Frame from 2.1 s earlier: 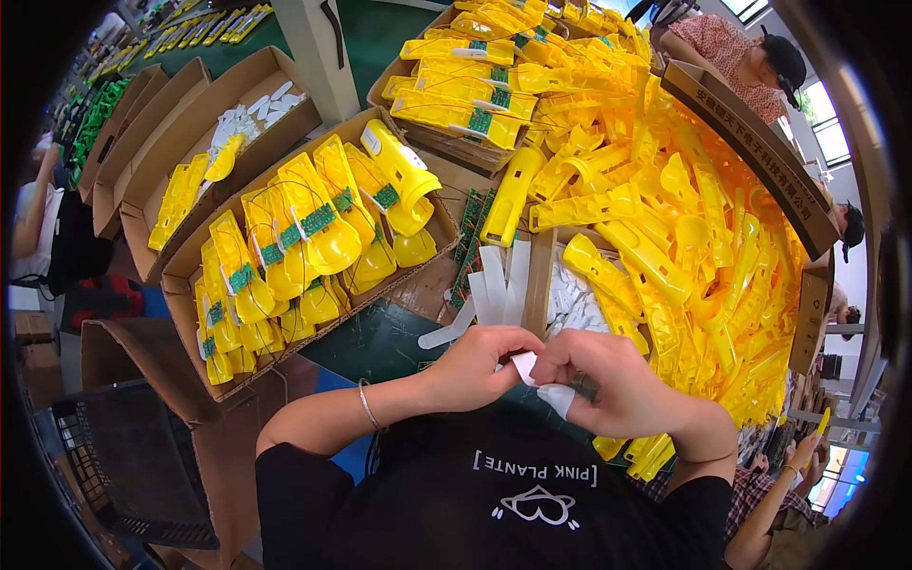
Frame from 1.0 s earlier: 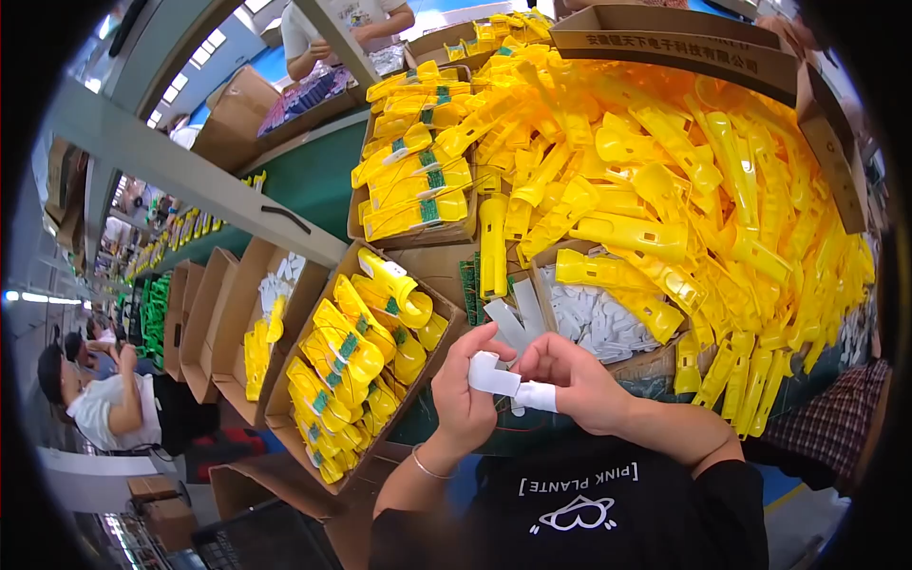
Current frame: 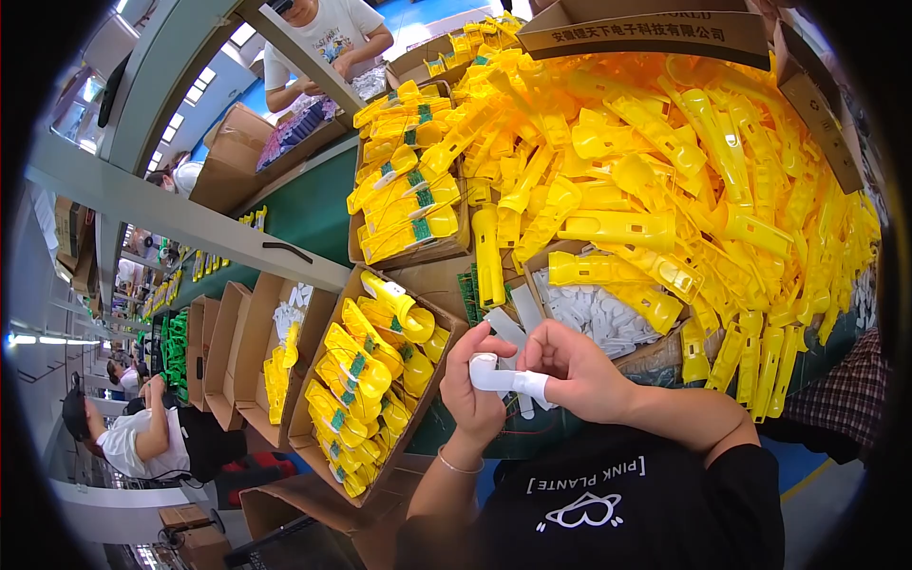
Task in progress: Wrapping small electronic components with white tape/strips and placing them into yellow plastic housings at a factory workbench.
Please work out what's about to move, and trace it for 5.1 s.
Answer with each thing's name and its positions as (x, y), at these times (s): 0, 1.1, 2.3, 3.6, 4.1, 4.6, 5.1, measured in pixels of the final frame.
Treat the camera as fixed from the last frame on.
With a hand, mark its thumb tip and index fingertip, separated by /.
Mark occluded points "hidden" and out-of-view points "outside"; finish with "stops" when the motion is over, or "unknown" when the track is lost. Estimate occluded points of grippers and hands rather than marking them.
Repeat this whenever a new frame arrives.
white adhesive bandage: (490, 376) (502, 405) (516, 395) (533, 398) (506, 396) (513, 414) (462, 385)
left hand: (488, 359)/(480, 325) (517, 402)/(532, 367) (529, 390)/(541, 381) (541, 388)/(512, 355) (507, 395)/(542, 366) (523, 389)/(534, 374) (467, 369)/(480, 375)
right hand: (524, 386)/(530, 363) (547, 428)/(549, 408) (556, 448)/(571, 427) (558, 427)/(583, 402) (563, 433)/(585, 404) (542, 455)/(559, 429) (610, 342)/(612, 319)

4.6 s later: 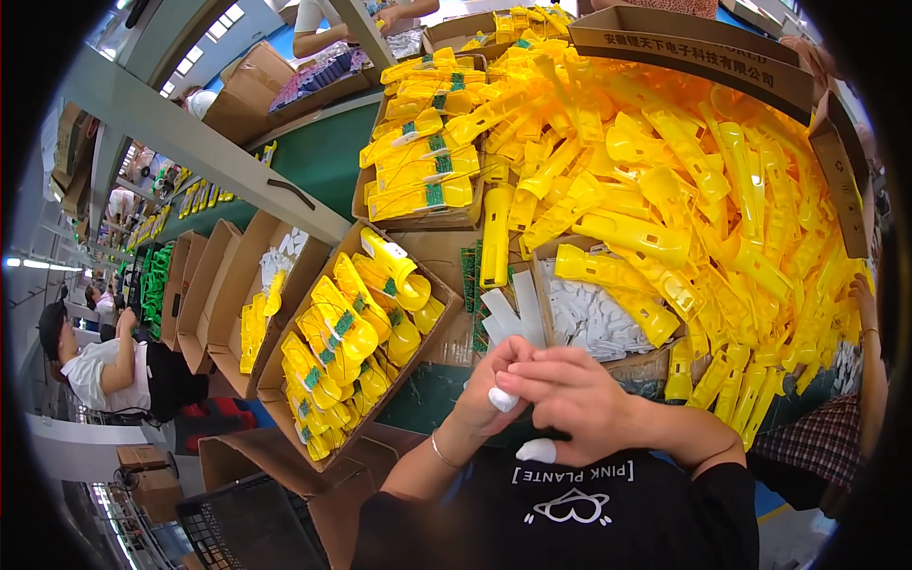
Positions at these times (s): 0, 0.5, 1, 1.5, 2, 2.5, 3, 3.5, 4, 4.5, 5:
white adhesive bandage: (503, 399) (453, 361) (459, 381) hidden hidden hidden hidden hidden hidden hidden hidden
long white wrapper strip: (527, 306) (527, 306) (527, 306) (532, 284) (538, 261) (576, 291) (573, 315) (579, 338) (608, 358) (509, 390) (390, 430)
white paper backing strips: (502, 316) (502, 316) (502, 316) (502, 316) (502, 316) (502, 316) (506, 314) (521, 337) (518, 327) (488, 401) (352, 434)
left hand: (518, 374)/(529, 361) (462, 345)/(474, 353) (463, 370)/(473, 369) (524, 382)/(512, 374) (466, 351)/(460, 345) (542, 345)/(528, 321) (559, 334)/(548, 312) (531, 363)/(522, 342) (522, 343)/(523, 330) (503, 380)/(504, 363) (395, 420)/(386, 402)
right hand: (527, 445)/(549, 421) (608, 343)/(614, 321) (583, 348)/(581, 336) (517, 314)/(511, 311) (551, 252)/(560, 245) (589, 282)/(597, 269) (589, 308)/(598, 287) (591, 333)/(595, 289) (612, 349)/(616, 312) (531, 368)/(524, 336) (572, 396)/(565, 389)

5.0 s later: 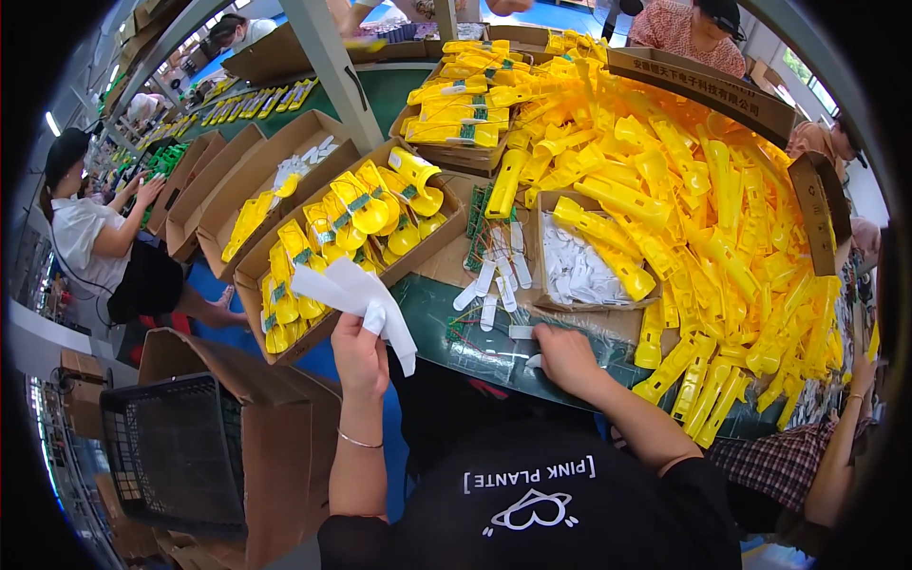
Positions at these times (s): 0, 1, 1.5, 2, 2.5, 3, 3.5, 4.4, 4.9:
long white wrapper strip: (373, 306) outside hidden hidden hidden hidden hidden hidden hidden
empty shallow cardboard box: (703, 90) (703, 90) (703, 90) (703, 90) (670, 62) (555, 67) (559, 82) stops
left hand: (378, 306)/(375, 287) outside unknown
right hand: (545, 350)/(539, 341) (547, 271)/(538, 267) (586, 238)/(584, 243) (664, 135)/(684, 124) (730, 76)/(727, 72) (572, 122)/(569, 117) (490, 205)/(505, 199) (493, 223)/(486, 226) (451, 250)/(437, 272)

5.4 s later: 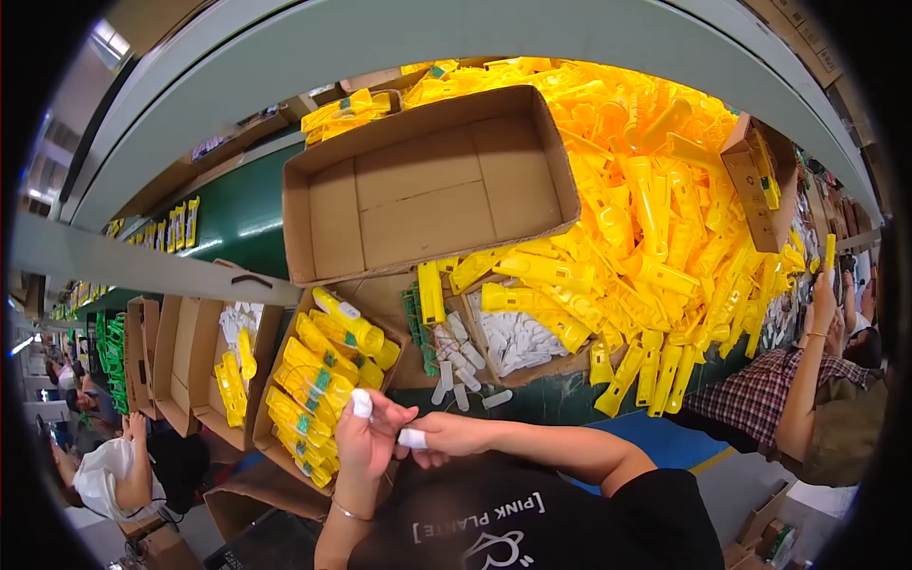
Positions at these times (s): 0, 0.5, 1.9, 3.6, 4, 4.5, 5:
white wrapped bandage packet: hidden hidden (576, 36) (651, 223) (449, 401) (373, 347) (404, 421)
left hand: (356, 395)/(379, 400) (378, 382)/(397, 388) (399, 408)/(412, 406) outside (384, 394)/(374, 354) (304, 344)/(283, 320) (386, 440)/(375, 434)
right hand: (404, 437)/(406, 457) (501, 363)/(490, 353) (580, 45)/(583, 44) (634, 254)/(654, 205) (449, 375)/(463, 274) (413, 389)/(413, 351) (415, 408)/(405, 396)

